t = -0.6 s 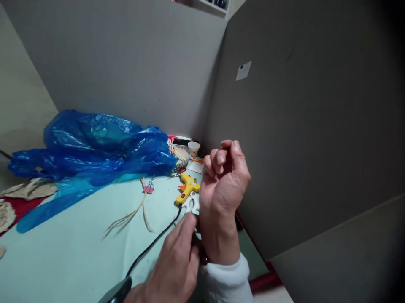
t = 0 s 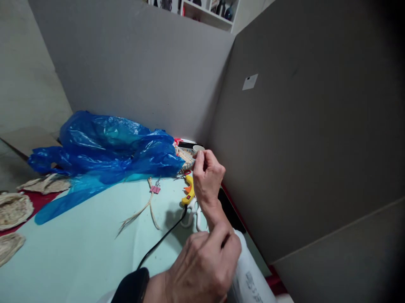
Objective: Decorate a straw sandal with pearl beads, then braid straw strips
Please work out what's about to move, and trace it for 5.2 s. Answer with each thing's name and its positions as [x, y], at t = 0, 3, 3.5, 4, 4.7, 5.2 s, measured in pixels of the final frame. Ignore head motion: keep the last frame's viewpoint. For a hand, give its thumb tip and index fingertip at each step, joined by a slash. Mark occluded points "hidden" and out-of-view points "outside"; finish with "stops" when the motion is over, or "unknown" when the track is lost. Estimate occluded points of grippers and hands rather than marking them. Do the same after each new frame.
flat straw strip: hidden [214, 163] [211, 158] [168, 157] [141, 153] [145, 150]
right hand: [203, 152]/[195, 161] [209, 176]/[211, 175] [209, 169]/[210, 168] [169, 168]/[175, 165] [159, 160]/[162, 160] [172, 148]/[178, 164]

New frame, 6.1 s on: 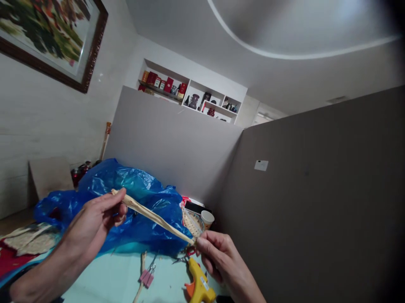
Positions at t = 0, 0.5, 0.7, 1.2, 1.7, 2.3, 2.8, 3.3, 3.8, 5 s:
straw braid with pink binder clip: [141, 284] [141, 284] [141, 284] [141, 284] [141, 284] [141, 284] [143, 296] stops
flat straw strip: [154, 217] [153, 257] [152, 279] outside outside outside outside outside outside outside
right hand: [194, 235]/[199, 259] [227, 288]/[221, 284] [170, 257]/[166, 246] [166, 261]/[160, 275] [146, 298]/outside [162, 291]/outside [151, 302]/outside outside outside [159, 284]/outside

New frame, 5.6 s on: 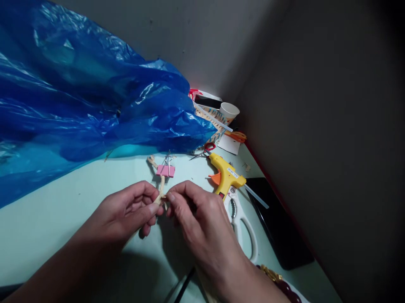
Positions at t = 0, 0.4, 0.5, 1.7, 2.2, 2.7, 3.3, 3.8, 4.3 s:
straw braid with pink binder clip: [159, 195] [160, 193] [161, 193] [156, 195] [159, 192] [160, 196] [158, 201] [155, 203] [160, 199]
flat straw strip: [204, 284] [185, 276] [183, 278] [133, 258] [130, 255] [143, 269] [127, 267] [150, 265] [149, 250]
left hand: [166, 202]/[158, 205] [164, 199]/[161, 201] [165, 197]/[162, 201] [168, 201]/[158, 205] [167, 203]/[165, 203] [165, 194]/[160, 207] [158, 192]/[147, 212] [158, 195]/[151, 208] [165, 191]/[155, 201]
right hand: [170, 193]/[167, 211] [167, 197]/[168, 208] [167, 198]/[166, 212] [160, 195]/[166, 205] [155, 198]/[162, 203] [146, 198]/[162, 202] [159, 203]/[163, 203] [149, 202]/[162, 203] [144, 204]/[163, 207]

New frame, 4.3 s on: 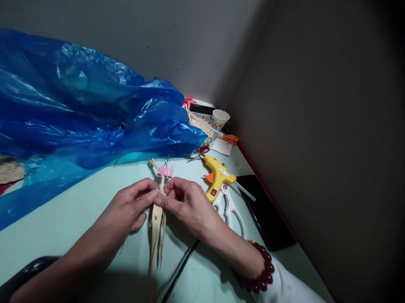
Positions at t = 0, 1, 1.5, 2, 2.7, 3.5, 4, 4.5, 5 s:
flat straw strip: [155, 236] [157, 236] [140, 232] [116, 174] [137, 211] [120, 237] [140, 206] [134, 206] [136, 215]
left hand: [166, 189]/[158, 199] [170, 196]/[163, 196] [161, 215]/[156, 211] [117, 175]/[109, 177] [161, 185]/[159, 189] [167, 191]/[163, 196] [170, 209]/[158, 212] [162, 198]/[149, 213] [155, 209]/[152, 215]
right hand: [149, 200]/[165, 202] [158, 196]/[168, 198] [167, 193]/[169, 197] [168, 194]/[172, 196] [161, 195]/[166, 199] [170, 204]/[168, 210] [163, 200]/[166, 207] [162, 195]/[164, 204] [165, 198]/[164, 206]

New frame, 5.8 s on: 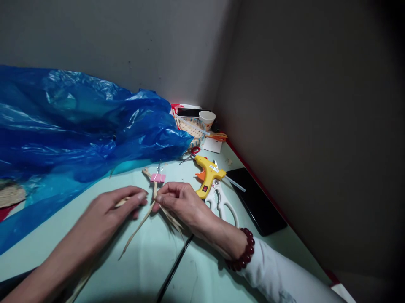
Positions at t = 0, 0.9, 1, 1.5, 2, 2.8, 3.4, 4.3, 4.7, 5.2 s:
flat straw strip: [121, 203] [115, 263] [115, 264] [120, 263] [116, 262] [131, 221] [139, 231] [121, 258] [119, 269] [119, 260]
left hand: [149, 193]/[148, 200] [161, 200]/[154, 210] [160, 200]/[152, 211] [160, 205]/[153, 212] [157, 205]/[152, 213] [154, 208]/[146, 231] [160, 217]/[158, 227] [160, 209]/[156, 212] [160, 208]/[152, 218] [157, 209]/[153, 216]
right hand: [154, 198]/[157, 202] [163, 204]/[162, 211] [163, 203]/[162, 210] [160, 222]/[153, 225] [153, 204]/[153, 216] [159, 201]/[156, 216] [157, 202]/[150, 210] [165, 206]/[161, 212] [163, 220]/[157, 223] [140, 227]/[151, 222]

